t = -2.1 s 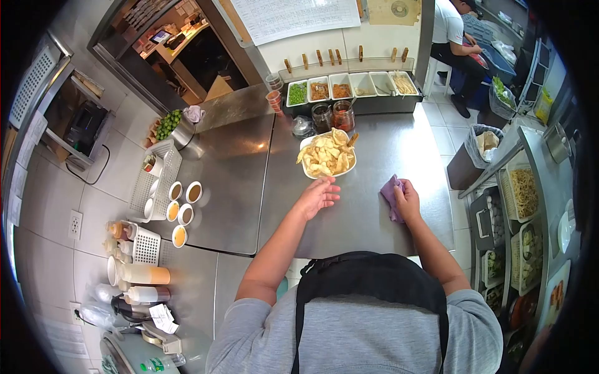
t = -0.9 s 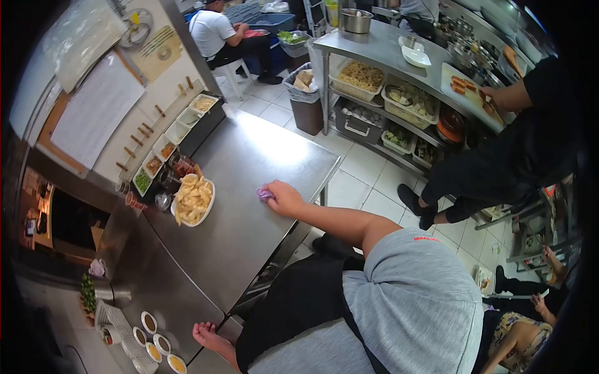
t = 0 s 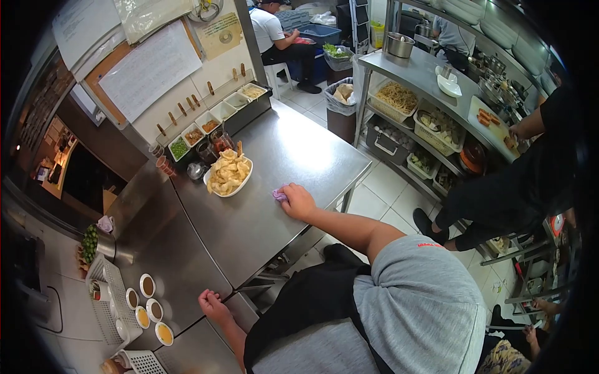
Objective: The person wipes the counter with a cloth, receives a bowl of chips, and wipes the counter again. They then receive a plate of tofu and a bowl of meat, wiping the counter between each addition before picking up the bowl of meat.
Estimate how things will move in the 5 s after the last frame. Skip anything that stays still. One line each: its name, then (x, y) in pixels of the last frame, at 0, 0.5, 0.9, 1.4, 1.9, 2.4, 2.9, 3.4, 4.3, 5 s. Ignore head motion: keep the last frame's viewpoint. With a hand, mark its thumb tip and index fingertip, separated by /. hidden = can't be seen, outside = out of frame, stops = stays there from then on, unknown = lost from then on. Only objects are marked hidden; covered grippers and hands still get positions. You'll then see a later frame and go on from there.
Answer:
purple cloth: (279, 194) (279, 195) (280, 196) (249, 237) (250, 265) (253, 226) stops
right hand: (285, 201)/(282, 193) (285, 202)/(281, 193) (285, 202)/(281, 193) (257, 241)/(253, 235) (245, 256)/(238, 253) (260, 236)/(255, 234) stops

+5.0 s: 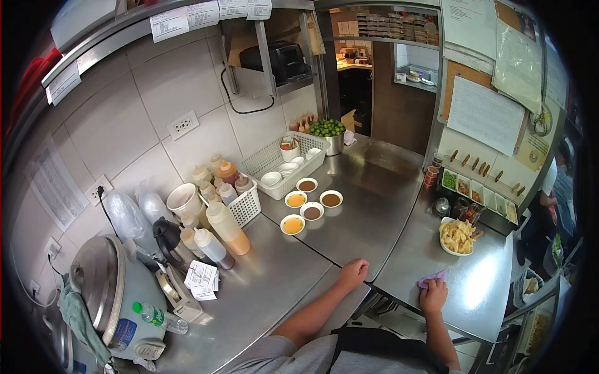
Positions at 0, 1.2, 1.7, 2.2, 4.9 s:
purple cloth: (431, 279) (459, 311) (461, 312) outside outside
right hand: (427, 289)/(427, 284) (448, 320)/(450, 315) (451, 320)/(453, 315) outside outside

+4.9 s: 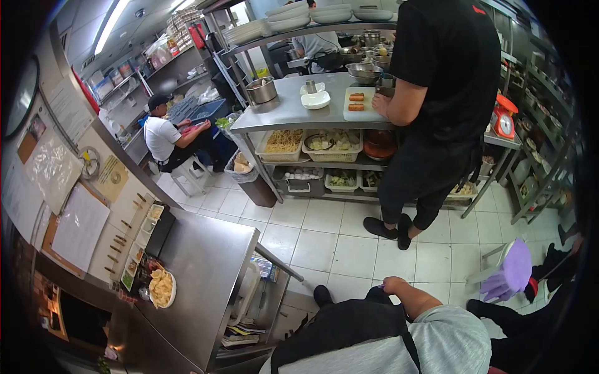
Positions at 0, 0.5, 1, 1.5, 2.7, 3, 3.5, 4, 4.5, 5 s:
purple cloth: (381, 286) (379, 290) (379, 293) (377, 290) (364, 282) (355, 288) (351, 287) (333, 293) (316, 298) (301, 308)
right hand: (384, 289)/(385, 286) (380, 295)/(383, 290) (380, 297)/(384, 291) (380, 293)/(380, 290) (367, 285)/(367, 281) (358, 289)/(356, 285) (354, 290)/(353, 285) (332, 290)/(333, 285) (319, 301)/(320, 296) (302, 308)/(305, 303)

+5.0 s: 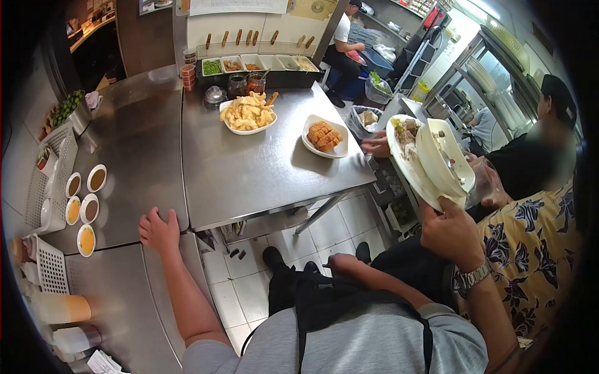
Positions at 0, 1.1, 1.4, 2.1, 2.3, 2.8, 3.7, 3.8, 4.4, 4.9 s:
purple cloth: (328, 266) (364, 278) (374, 281) (406, 249) (374, 304) (371, 292) (367, 288) (364, 288) (365, 297) (374, 244)
right hand: (331, 267)/(333, 265) (342, 279)/(341, 274) (367, 278)/(363, 267) (405, 245)/(406, 246) (371, 295)/(374, 295) (373, 291)/(373, 287) (363, 287)/(365, 282) (358, 286)/(362, 284) (360, 294)/(364, 292) (380, 235)/(381, 234)

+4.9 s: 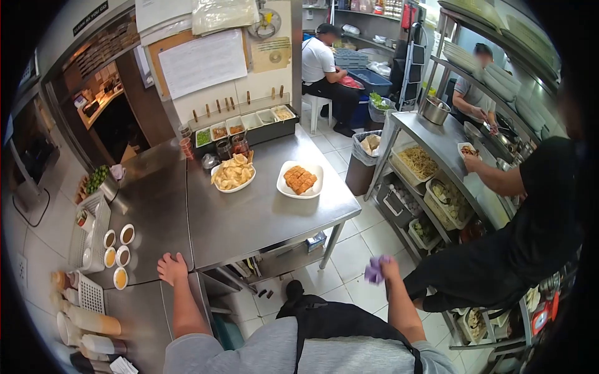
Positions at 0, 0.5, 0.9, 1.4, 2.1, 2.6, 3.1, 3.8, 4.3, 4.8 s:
purple cloth: (376, 270) (330, 222) (361, 292) (324, 281) (285, 210) (269, 194) (252, 206) (229, 223) (222, 214) (233, 215)
white bowl of meat: (467, 151) (467, 151) (467, 151) (467, 151) (467, 151) (246, 216) (226, 221) (196, 226) (194, 222) (194, 222)
left hand: (179, 256)/(168, 256) (177, 256)/(167, 256) (177, 255)/(167, 255) (178, 254)/(167, 255) (203, 234)/(196, 229) (230, 228)/(231, 219) (211, 240)/(208, 229) (187, 246)/(181, 240) (184, 239)/(180, 234) (188, 240)/(180, 232)
right hand: (380, 261)/(383, 259) (326, 229)/(326, 220) (362, 292)/(361, 288) (325, 275)/(321, 271) (284, 222)/(280, 213) (272, 190)/(261, 192) (231, 195)/(221, 212) (232, 225)/(225, 215) (224, 217)/(221, 206) (236, 206)/(232, 215)

